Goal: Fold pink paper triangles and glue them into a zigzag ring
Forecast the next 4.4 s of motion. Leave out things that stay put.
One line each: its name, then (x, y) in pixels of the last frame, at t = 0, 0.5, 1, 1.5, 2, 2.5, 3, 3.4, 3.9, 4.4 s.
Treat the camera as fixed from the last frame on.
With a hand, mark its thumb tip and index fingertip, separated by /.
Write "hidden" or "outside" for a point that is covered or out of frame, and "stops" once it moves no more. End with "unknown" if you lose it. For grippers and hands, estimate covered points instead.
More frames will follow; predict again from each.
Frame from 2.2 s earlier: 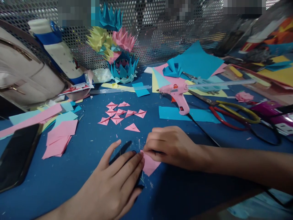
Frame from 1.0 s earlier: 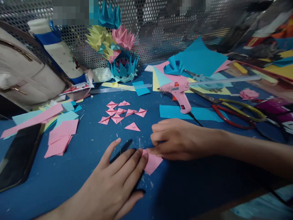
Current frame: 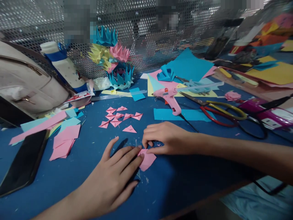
pink paper piece for origami: (146, 159) (144, 158) (144, 158) (144, 157) (144, 157) (144, 157) (143, 158) (139, 162) stops
left hand: (135, 175)/(147, 157) (136, 177)/(144, 156) (134, 175)/(145, 157) (134, 174)/(145, 156) (135, 175)/(144, 155) (136, 175)/(145, 158) (141, 172)/(142, 159) (132, 166)/(136, 164) (134, 177)/(145, 162) (135, 178)/(145, 163)
right hand: (146, 152)/(147, 149) (143, 146)/(145, 147) (146, 144)/(147, 147) (145, 145)/(145, 146) (142, 148)/(136, 146) (144, 149)/(141, 148) (143, 150)/(136, 148) (142, 152)/(140, 152) (141, 153)/(141, 153) (141, 156)/(143, 155)

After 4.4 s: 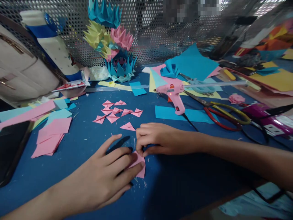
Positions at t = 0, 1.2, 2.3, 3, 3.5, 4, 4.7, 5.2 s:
left hand: (132, 182)/(143, 166) (134, 181)/(147, 164) (134, 178)/(146, 160) (131, 178)/(143, 165) (129, 176)/(142, 165) (130, 173)/(143, 162) (129, 172)/(137, 165) (132, 155)/(137, 169)
right hand: (141, 159)/(142, 157) (137, 159)/(139, 154) (149, 162)/(145, 159) (144, 161)/(146, 156) (140, 153)/(139, 155) (143, 160)/(139, 153) (152, 181)/(151, 170) (142, 159)/(141, 158)

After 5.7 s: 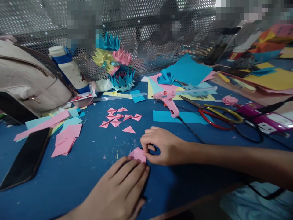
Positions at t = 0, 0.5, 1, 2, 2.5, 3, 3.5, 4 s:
pink paper piece for origami: (138, 157) (139, 155) (143, 154) stops
left hand: (145, 193)/(149, 169) (147, 200)/(149, 170) (149, 200)/(151, 164) (147, 207)/(148, 159) (147, 200)/(146, 157) (146, 205)/(144, 159) (142, 201)/(146, 158) (141, 184)/(141, 152)
right hand: (146, 154)/(150, 154) (145, 148)/(150, 150) (148, 147)/(146, 145) (141, 143)/(142, 143) (144, 143)/(142, 145) (146, 142)/(144, 147) (144, 142)/(141, 140) (144, 144)/(143, 143)

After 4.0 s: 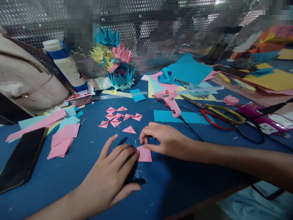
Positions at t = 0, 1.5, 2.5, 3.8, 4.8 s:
pink paper piece for origami: (144, 154) (145, 156) (146, 163) (144, 155) (144, 154)
left hand: (144, 188)/(143, 154) (142, 173)/(144, 157) (139, 151)/(145, 162) (141, 183)/(147, 163) (143, 195)/(149, 158)
right hand: (145, 145)/(144, 144) (151, 152)/(149, 151) (146, 150)/(144, 148) (151, 155)/(150, 156) (146, 153)/(146, 152)

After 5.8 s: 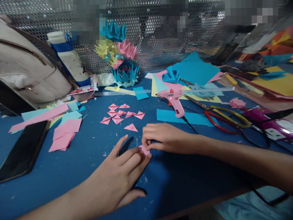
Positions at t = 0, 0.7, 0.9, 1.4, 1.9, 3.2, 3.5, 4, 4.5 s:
left hand: (149, 196)/(153, 157) (150, 193)/(154, 154) (150, 192)/(154, 153) (146, 186)/(153, 152) (148, 184)/(153, 152) (152, 187)/(154, 152) (152, 188)/(153, 152) (151, 187)/(153, 152) (143, 175)/(151, 156)
right hand: (144, 151)/(147, 150) (147, 147)/(149, 149) (148, 146)/(149, 147) (147, 142)/(148, 145) (144, 147)/(148, 146) (148, 144)/(147, 145) (157, 149)/(153, 148) (156, 150)/(154, 152) (152, 146)/(153, 147)

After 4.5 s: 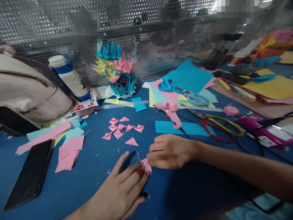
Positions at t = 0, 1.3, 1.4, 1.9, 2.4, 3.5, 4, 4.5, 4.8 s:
left hand: (144, 193)/(151, 173) (144, 192)/(151, 173) (144, 192)/(151, 173) (138, 178)/(145, 167) (142, 167)/(139, 167) (141, 159)/(140, 162) (140, 163)/(146, 166) (141, 167)/(147, 166) (140, 180)/(147, 170)
right hand: (152, 162)/(153, 162) (148, 164)/(150, 163) (150, 168)/(151, 165) (153, 177)/(156, 170) (144, 168)/(145, 164) (147, 160)/(148, 160) (149, 160)/(153, 162) (149, 158)/(154, 162) (149, 167)/(155, 165)

